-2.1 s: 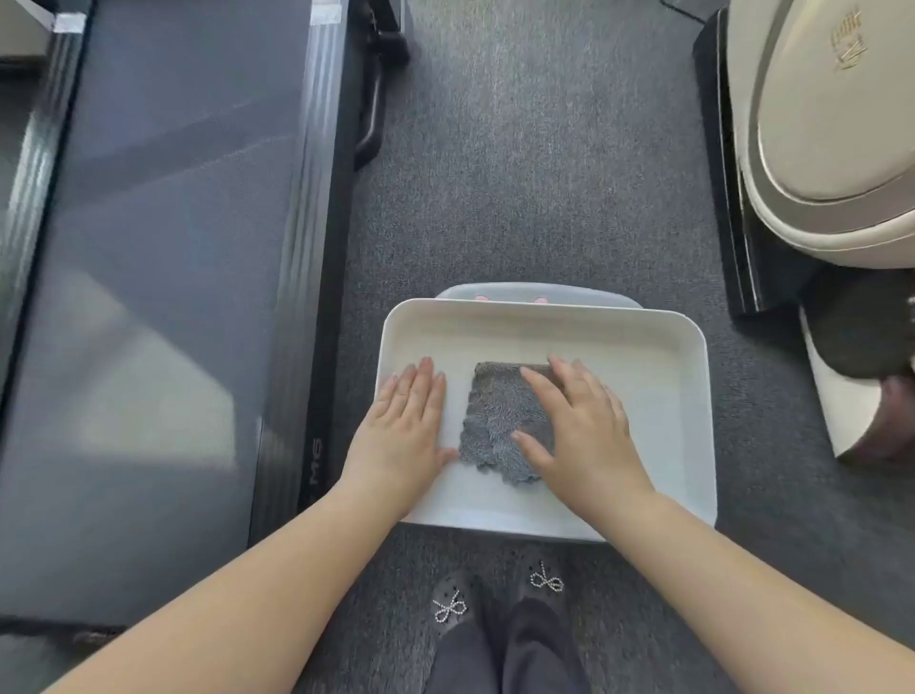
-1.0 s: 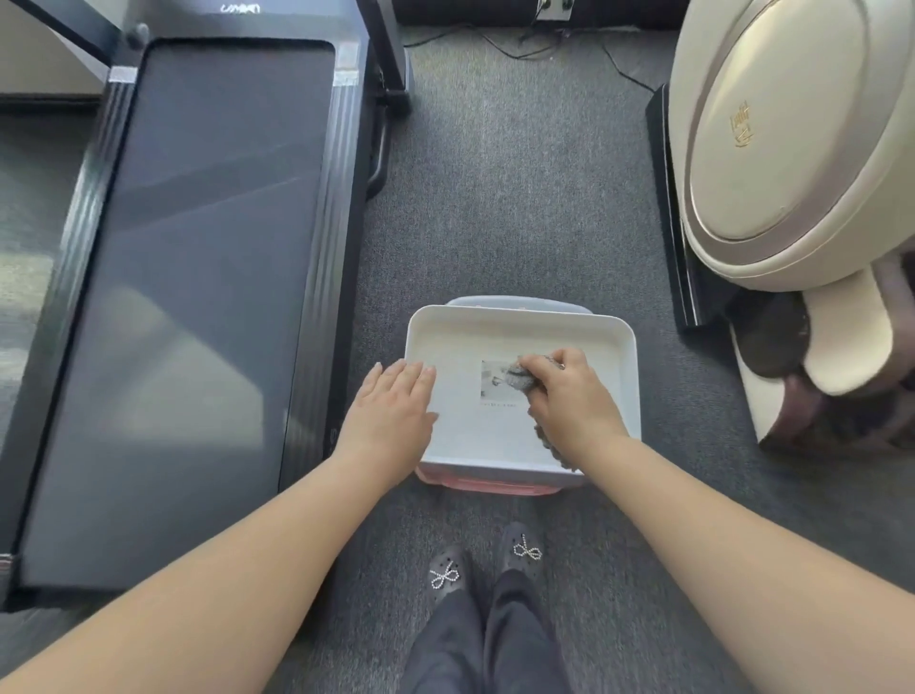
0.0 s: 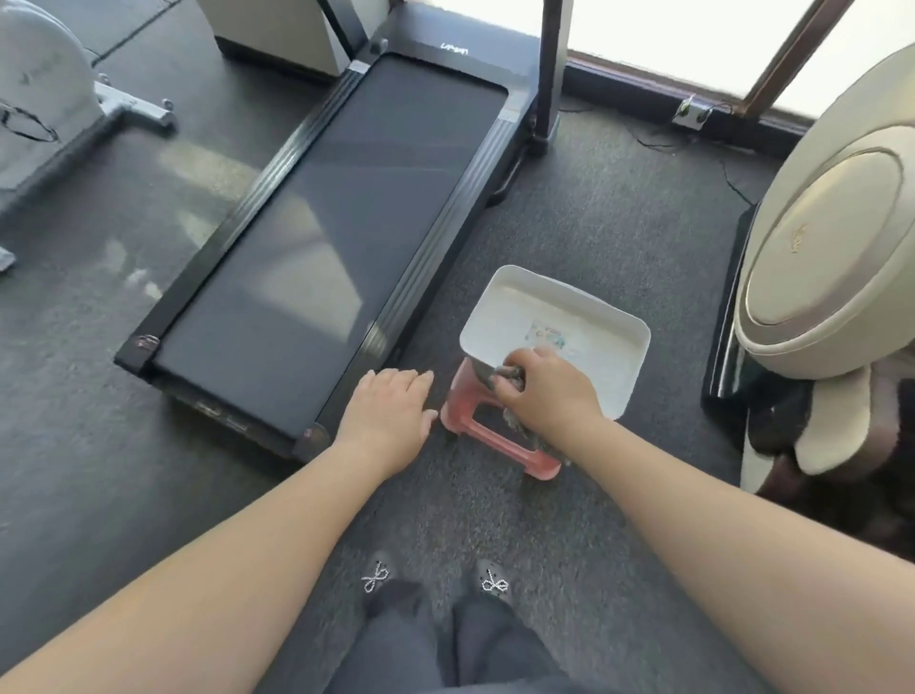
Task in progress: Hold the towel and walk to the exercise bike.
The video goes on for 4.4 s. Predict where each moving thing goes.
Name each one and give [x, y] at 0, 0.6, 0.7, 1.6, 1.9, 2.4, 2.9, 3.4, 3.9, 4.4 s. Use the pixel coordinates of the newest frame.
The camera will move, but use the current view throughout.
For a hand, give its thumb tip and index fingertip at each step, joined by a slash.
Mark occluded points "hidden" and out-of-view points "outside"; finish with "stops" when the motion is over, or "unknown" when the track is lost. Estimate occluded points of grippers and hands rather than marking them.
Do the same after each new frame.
small gray towel: [512, 401] [293, 525] [222, 548] outside outside outside outside outside outside outside
left hand: [434, 405]/[428, 366] [188, 553]/[180, 498] [112, 583]/[101, 524] outside outside outside outside outside outside outside
right hand: [498, 374]/[508, 366] [257, 485]/[296, 475] [184, 508]/[230, 494] outside outside outside outside outside outside outside

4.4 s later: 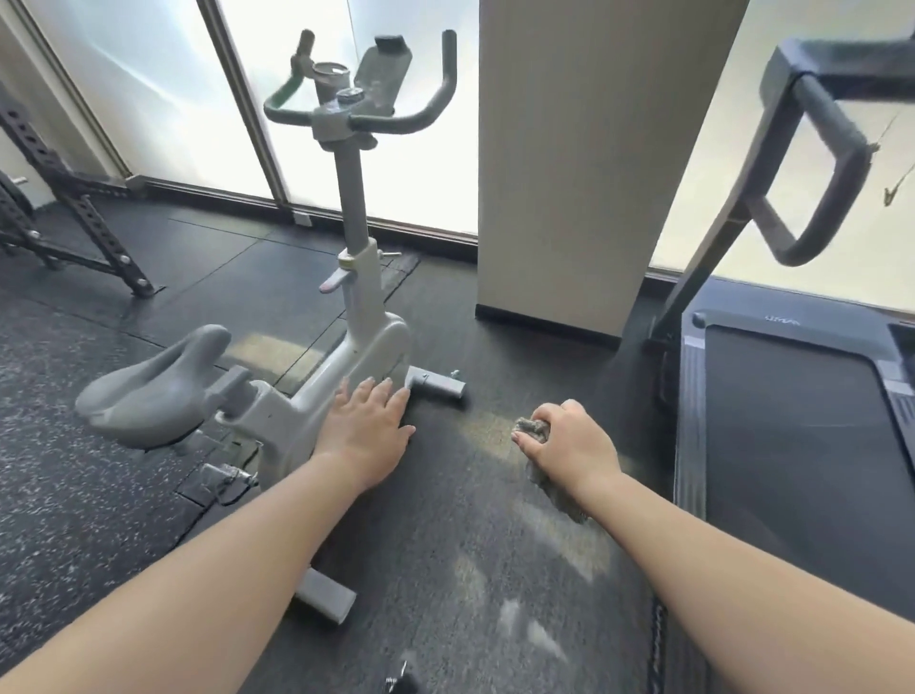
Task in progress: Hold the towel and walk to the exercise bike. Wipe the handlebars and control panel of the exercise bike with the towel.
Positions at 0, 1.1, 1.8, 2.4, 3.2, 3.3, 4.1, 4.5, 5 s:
small gray towel: [543, 469] [467, 191] [420, 91] [436, 35] [456, 51] [455, 72] [446, 85] [455, 66] [453, 62]
left hand: [411, 417]/[405, 378] [422, 190]/[418, 171] [423, 83]/[417, 80] [427, 23]/[430, 18] [458, 48]/[438, 34] [454, 67]/[444, 65] [442, 67]/[444, 77] [460, 68]/[445, 32] [462, 68]/[445, 59]
right hand: [517, 429]/[533, 427] [456, 188]/[466, 170] [425, 75]/[424, 64] [465, 40]/[462, 31] [478, 43]/[472, 37] [471, 40]/[465, 35] [462, 44]/[455, 34] stops

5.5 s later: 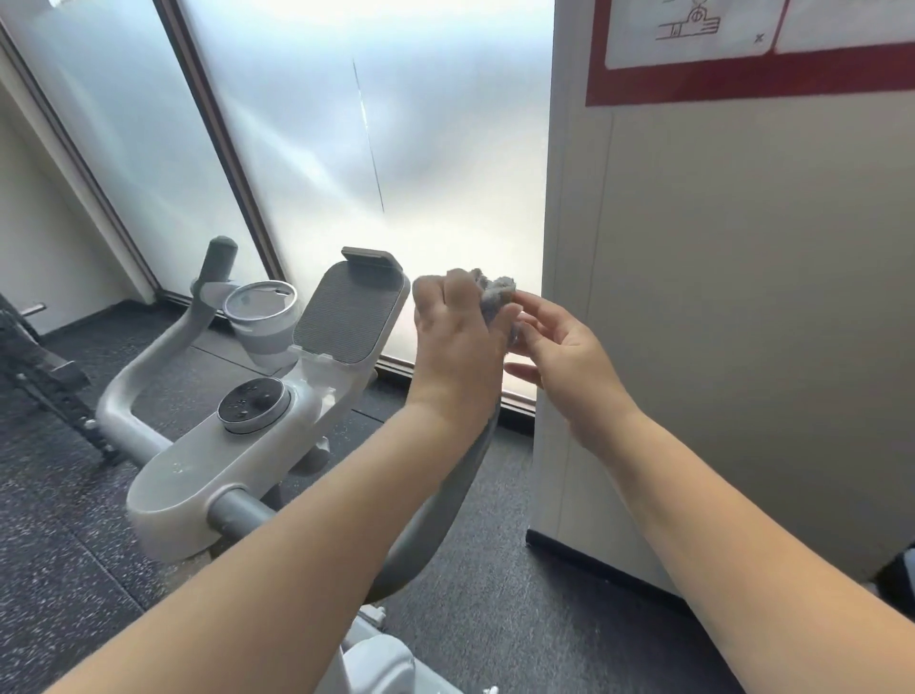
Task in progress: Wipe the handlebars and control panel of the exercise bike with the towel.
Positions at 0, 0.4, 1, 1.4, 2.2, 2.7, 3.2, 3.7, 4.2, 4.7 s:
small gray towel: [493, 296] [473, 382] [455, 414] [426, 539] [396, 519] [325, 565] [358, 559] [281, 527] [423, 531] [398, 555]
left hand: [506, 303]/[482, 294] [490, 362]/[455, 367] [454, 376]/[438, 396] [440, 564]/[410, 542] [417, 517]/[434, 475] [310, 599]/[333, 536] [346, 572]/[353, 547] [274, 489]/[259, 519] [434, 550]/[406, 500] [408, 559]/[401, 508]
right hand: [514, 318]/[501, 290] [519, 325]/[502, 291] [493, 366]/[501, 304] [496, 395]/[498, 327] [486, 444]/[503, 398] [430, 477]/[482, 426] [424, 475]/[473, 428] [424, 478]/[476, 427] [487, 462]/[497, 424] [521, 439]/[520, 395]

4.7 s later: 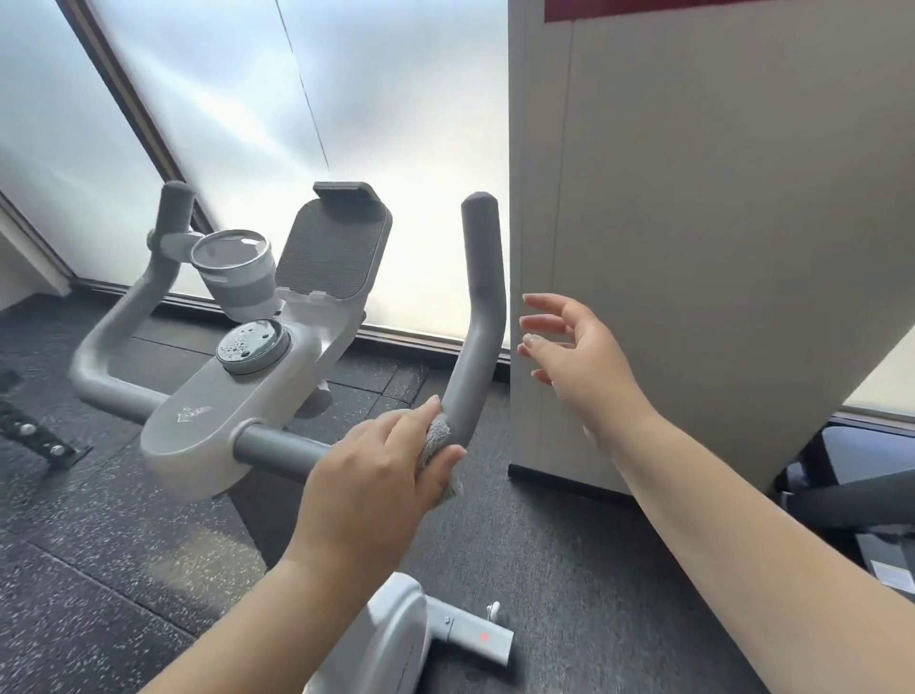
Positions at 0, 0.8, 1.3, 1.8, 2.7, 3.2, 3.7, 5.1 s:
small gray towel: [437, 446] [289, 426] [375, 466] [329, 433] [212, 411] [211, 411] [196, 403] [267, 334]
left hand: [451, 444]/[430, 410] [296, 393]/[278, 420] [378, 435]/[363, 455] [319, 403]/[335, 417] [228, 407]/[226, 402] [236, 410]/[248, 378] [218, 392]/[236, 377] [259, 334]/[283, 312]
right hand: [532, 334]/[527, 294] [471, 352]/[493, 289] [491, 356]/[505, 295] [475, 335]/[465, 286] [285, 348]/[281, 292] [235, 381]/[241, 288] [245, 378]/[245, 283] [258, 373]/[265, 305]

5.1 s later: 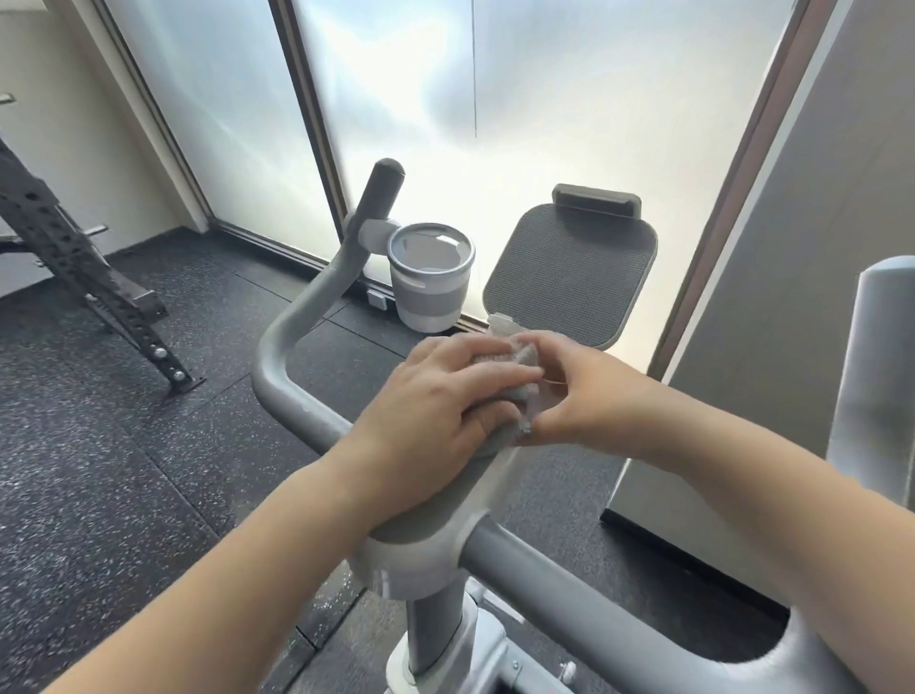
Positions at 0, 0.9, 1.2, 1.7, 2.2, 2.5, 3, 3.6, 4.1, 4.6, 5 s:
small gray towel: [512, 393] [507, 403] [491, 403] [438, 366] [483, 420] [455, 489] [384, 453] [338, 412] outside outside hidden
left hand: [507, 395]/[532, 364] [541, 415]/[513, 405] [510, 416]/[493, 403] [460, 364]/[449, 351] [496, 430]/[488, 417] [472, 495]/[482, 469] [391, 440]/[399, 422] [336, 373]/[349, 380] outside/[388, 688] outside outside
right hand: [492, 443]/[493, 340] [514, 435]/[520, 325] [519, 440]/[521, 329] [518, 437]/[521, 328] [515, 440]/[517, 330] [511, 441]/[516, 333] [503, 448]/[511, 336] [513, 421]/[520, 330] [592, 601]/[578, 531] outside unknown

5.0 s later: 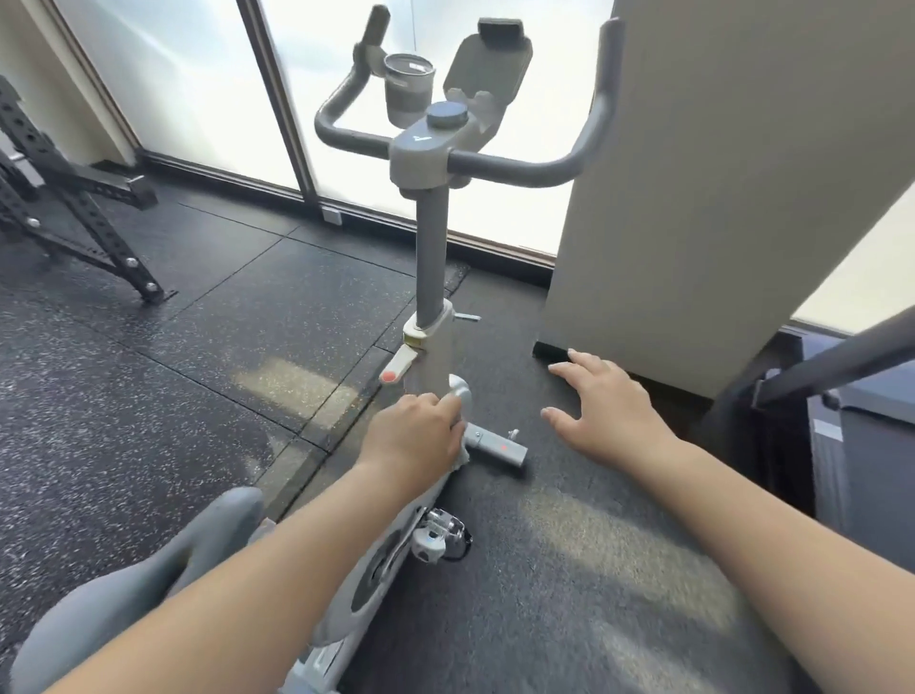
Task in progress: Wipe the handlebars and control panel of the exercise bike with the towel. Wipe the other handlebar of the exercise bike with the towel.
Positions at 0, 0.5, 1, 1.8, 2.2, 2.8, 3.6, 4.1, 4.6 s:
small gray towel: hidden hidden hidden outside outside outside [161, 181] [219, 79] [292, 38]
left hand: [462, 416]/[453, 410] [474, 648]/[423, 619] outside outside outside outside [161, 175]/[171, 181] [232, 45]/[259, 69] [286, 0]/[328, 40]
right hand: [541, 408]/[551, 362] [549, 608]/[560, 539] outside outside outside [27, 361]/[72, 335] [213, 212]/[242, 202] [207, 56]/[220, 36] [265, 26]/[296, 11]

